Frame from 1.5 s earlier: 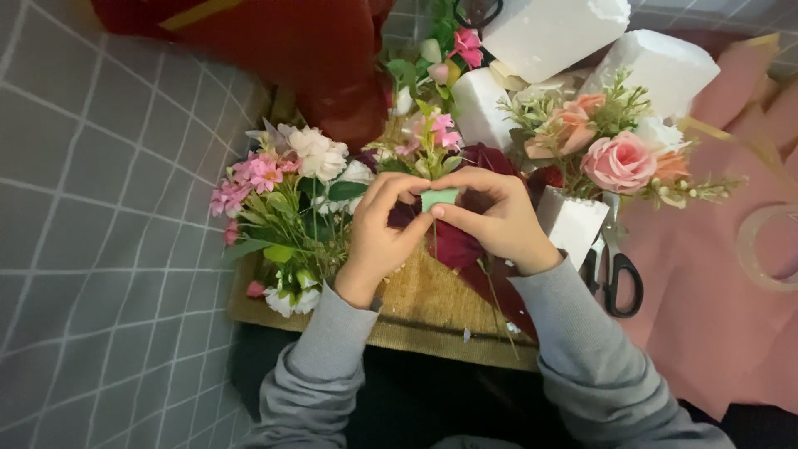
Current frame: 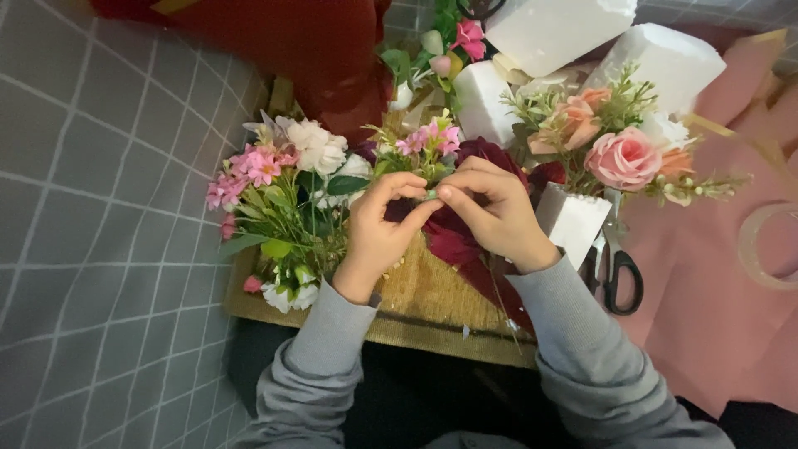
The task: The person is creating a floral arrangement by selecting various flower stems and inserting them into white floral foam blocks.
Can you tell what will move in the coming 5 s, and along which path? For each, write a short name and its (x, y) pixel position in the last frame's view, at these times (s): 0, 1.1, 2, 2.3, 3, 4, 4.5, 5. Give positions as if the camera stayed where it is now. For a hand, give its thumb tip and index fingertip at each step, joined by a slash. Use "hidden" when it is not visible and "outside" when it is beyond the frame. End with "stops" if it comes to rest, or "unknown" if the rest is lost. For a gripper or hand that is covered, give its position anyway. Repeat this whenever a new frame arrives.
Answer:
pink daisy sprig with green leaves: (426, 160) (428, 167) (423, 150) (425, 149) (426, 153) (431, 147) (430, 144) (437, 153)
left hand: (440, 200)/(425, 182) (435, 199)/(429, 199) (407, 183)/(422, 167) (425, 189)/(422, 168) (431, 190)/(426, 173) (426, 194)/(415, 173) (445, 215)/(428, 174) (440, 204)/(419, 172)
right hand: (440, 186)/(433, 194) (452, 179)/(438, 181) (431, 201)/(423, 200) (454, 195)/(437, 190) (435, 192)/(430, 180) (439, 194)/(434, 171) (446, 185)/(440, 172) (434, 197)/(431, 184)

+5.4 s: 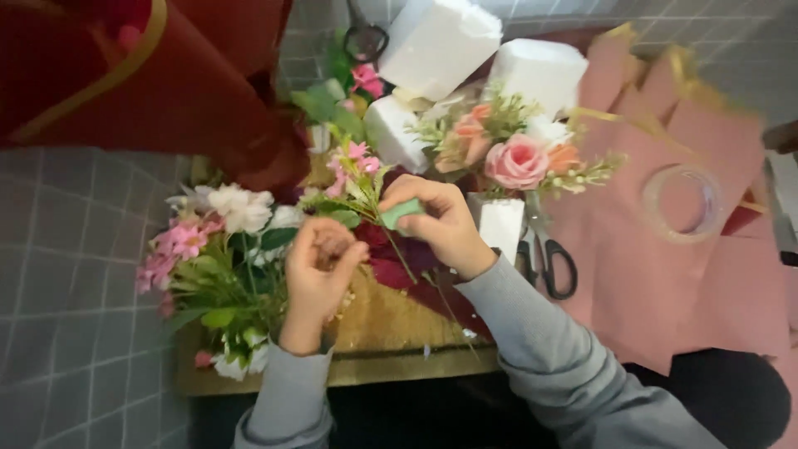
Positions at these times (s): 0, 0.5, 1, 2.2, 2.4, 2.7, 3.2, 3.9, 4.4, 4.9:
pink daisy sprig with green leaves: (360, 191) (361, 195) (351, 179) (304, 186) (314, 186) (348, 191) (347, 194) (345, 190) (351, 190) (340, 187)
left hand: (366, 244)/(347, 227) (368, 255)/(352, 217) (350, 229)/(348, 210) (337, 220)/(325, 224) (340, 220)/(327, 224) (360, 236)/(352, 221) (367, 236)/(355, 225) (370, 232)/(355, 224) (370, 232)/(358, 220) (359, 227)/(336, 212)
right hand: (389, 220)/(380, 211) (387, 238)/(386, 247) (389, 210)/(386, 205) (353, 272)/(339, 276) (356, 277)/(352, 280) (355, 257)/(353, 266) (359, 245)/(358, 256) (364, 219)/(363, 197) (370, 207)/(370, 194) (382, 192)/(378, 203)

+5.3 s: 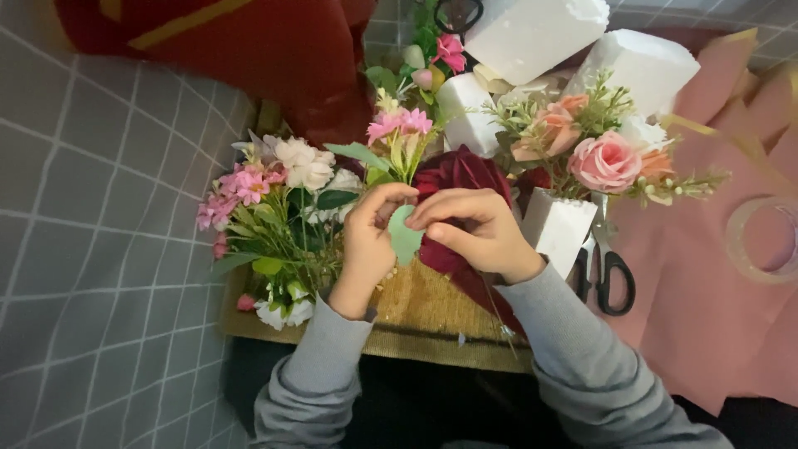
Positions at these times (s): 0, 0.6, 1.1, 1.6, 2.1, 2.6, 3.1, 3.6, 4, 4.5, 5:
pink daisy sprig with green leaves: (401, 155) (420, 154) (411, 179) (416, 180) (416, 181) stops
left hand: (419, 213)/(416, 191) (403, 207)/(419, 197) (429, 216)/(435, 207) (432, 214)/(433, 215) (435, 225)/(432, 210) (415, 205)/(421, 207) (425, 212)/(421, 210) (423, 209)/(417, 217) (429, 212)/(423, 225) (422, 209)/(419, 222) (428, 211)/(427, 216)
right hand: (422, 225)/(417, 229) (415, 217)/(415, 189) (439, 190)/(436, 180) (451, 176)/(440, 171) (441, 180)/(426, 178) (420, 213)/(420, 189) (449, 177)/(436, 173) (433, 192)/(429, 179) (437, 188)/(431, 187) (431, 198)/(427, 187) (429, 193)/(426, 189)

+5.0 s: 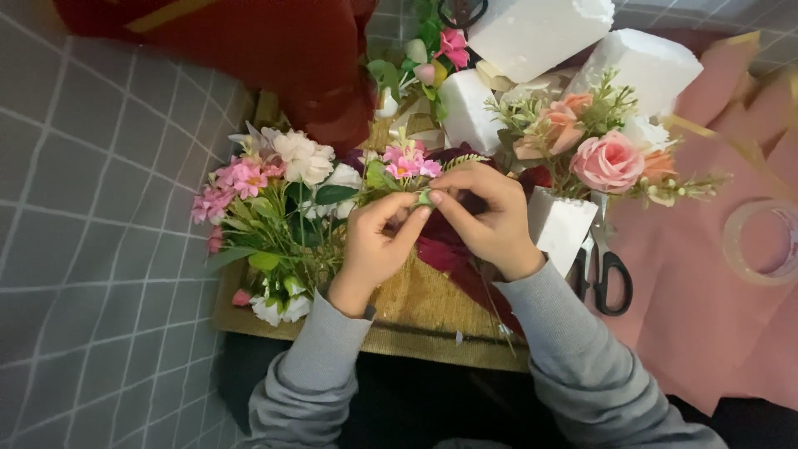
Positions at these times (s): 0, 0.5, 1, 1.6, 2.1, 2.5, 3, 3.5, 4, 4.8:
pink daisy sprig with green leaves: (410, 176) (403, 176) (401, 172) (400, 167) (404, 163) (479, 116) (476, 121) (477, 120) (484, 136) (476, 127)
left hand: (428, 207)/(426, 212) (415, 196)/(415, 216) (411, 202)/(420, 201) (402, 201)/(421, 185) (424, 196)/(435, 179) (534, 174)/(542, 153) (483, 168)/(496, 155) (490, 174)/(491, 152) (500, 184)/(499, 182) (475, 165)/(472, 152)
right hand: (430, 189)/(427, 185) (427, 197)/(422, 185) (437, 194)/(421, 200) (431, 200)/(419, 211) (463, 196)/(442, 197) (530, 174)/(532, 152) (496, 168)/(503, 141) (507, 166)/(500, 152) (510, 163)/(504, 159) (489, 166)/(502, 138)

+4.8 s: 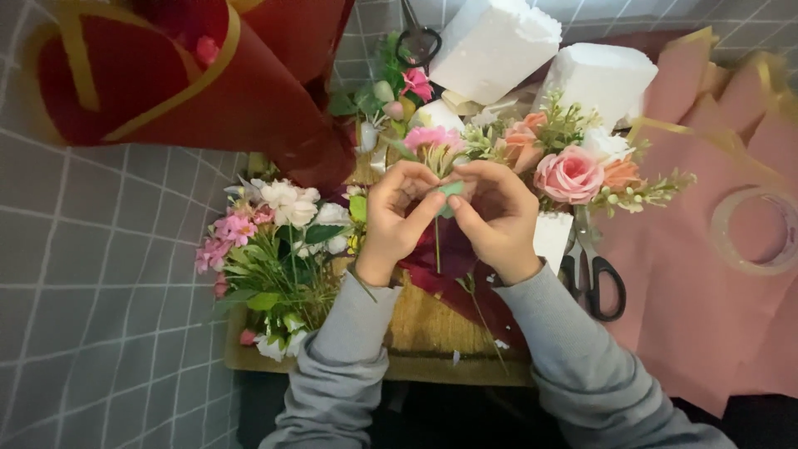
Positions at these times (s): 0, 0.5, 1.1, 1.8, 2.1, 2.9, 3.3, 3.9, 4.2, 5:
pink daisy sprig with green leaves: (436, 160) (437, 158) (434, 157) (433, 160) (438, 154) (445, 205) (431, 186) (405, 165) (406, 154) (433, 150)
left hand: (441, 194)/(437, 182) (444, 189)/(438, 178) (443, 184)/(438, 171) (434, 192)/(432, 185) (427, 192)/(437, 211) (421, 192)/(423, 167) (423, 183)/(424, 168) (420, 175)/(422, 175) (421, 174)/(424, 182) (450, 206)/(448, 208)
right hand: (452, 194)/(460, 167) (453, 186)/(467, 167) (449, 183)/(460, 165) (456, 187)/(470, 177) (464, 187)/(480, 172) (469, 189)/(493, 167) (495, 192)/(514, 149) (449, 205)/(457, 165) (445, 207)/(457, 172) (453, 194)/(461, 169)

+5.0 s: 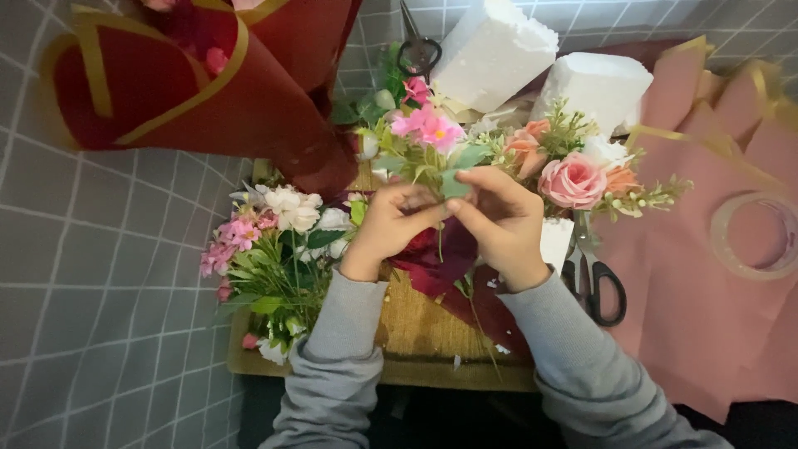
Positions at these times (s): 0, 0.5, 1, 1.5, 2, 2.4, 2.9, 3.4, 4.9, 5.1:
pink daisy sprig with green leaves: (433, 155) (436, 161) (447, 170) (445, 168) (447, 171) (446, 171) (437, 159) (403, 139) (422, 146) (429, 154)
left hand: (450, 209)/(447, 211) (456, 214)/(447, 222) (460, 223)/(447, 229) (462, 223)/(450, 231) (461, 228)/(448, 233) (461, 229)/(449, 234) (450, 217)/(446, 217) (425, 184)/(423, 193) (440, 193)/(438, 197) (447, 201)/(441, 212)
right hand: (452, 198)/(459, 173) (457, 195)/(471, 175) (471, 187)/(484, 181) (491, 176)/(513, 167) (490, 179)/(502, 175) (477, 181)/(476, 180) (453, 200)/(450, 207) (434, 210)/(427, 211) (451, 203)/(452, 188) (460, 196)/(456, 191)

